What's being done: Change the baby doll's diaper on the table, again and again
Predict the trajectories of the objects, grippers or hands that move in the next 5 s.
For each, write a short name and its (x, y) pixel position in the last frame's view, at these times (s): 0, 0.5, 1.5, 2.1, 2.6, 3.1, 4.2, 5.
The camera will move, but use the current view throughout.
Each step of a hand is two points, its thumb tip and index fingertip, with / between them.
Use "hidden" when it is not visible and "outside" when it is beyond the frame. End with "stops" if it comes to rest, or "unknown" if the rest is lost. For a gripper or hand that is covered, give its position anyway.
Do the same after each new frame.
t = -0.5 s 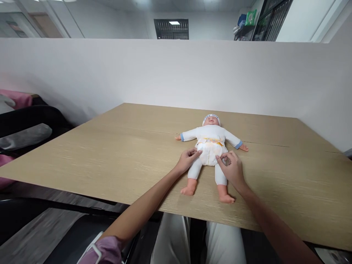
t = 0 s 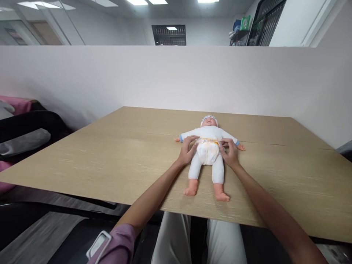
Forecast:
baby doll in white outfit: (208, 144) (208, 144) (208, 144) (208, 144) (208, 145) (209, 145) outside outside
white diaper with orange print: (208, 151) (208, 152) (208, 154) (208, 153) (208, 153) (209, 153) outside outside
left hand: (197, 143)/(199, 139) (201, 143)/(202, 141) (220, 151)/(219, 142) (218, 146)/(216, 142) (206, 135)/(207, 133) (193, 141)/(187, 138) outside outside
right hand: (220, 146)/(221, 143) (219, 143)/(221, 145) (215, 141)/(216, 146) (228, 143)/(227, 137) (229, 143)/(231, 137) (225, 144)/(229, 139) outside/(227, 258) outside

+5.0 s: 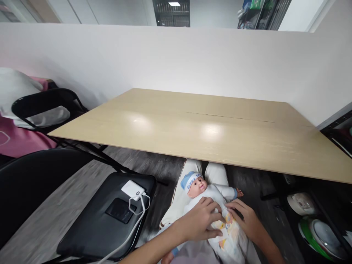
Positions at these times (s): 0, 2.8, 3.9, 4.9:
baby doll in white outfit: (216, 220) (206, 214) (199, 219) (217, 158)
white diaper with orange print: (231, 236) (220, 186) (220, 176) hidden
left hand: (225, 240)/(227, 223) (233, 236)/(235, 222) (170, 221)/(161, 210) (198, 145)/(192, 140)
right hand: (230, 209)/(224, 207) (232, 184)/(231, 184) (202, 193)/(196, 181) (239, 149)/(239, 146)

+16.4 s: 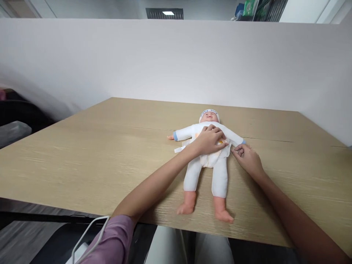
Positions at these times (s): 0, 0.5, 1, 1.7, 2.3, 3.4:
left hand: (228, 144)/(225, 141) (225, 144)/(223, 141) (225, 151)/(223, 138) (185, 144)/(184, 141) (181, 142)/(178, 147) (193, 131)/(188, 140)
right hand: (232, 148)/(236, 152) (235, 146)/(241, 155) (217, 139)/(221, 144) (224, 151)/(217, 140) (221, 148)/(217, 140) (198, 142)/(206, 142)

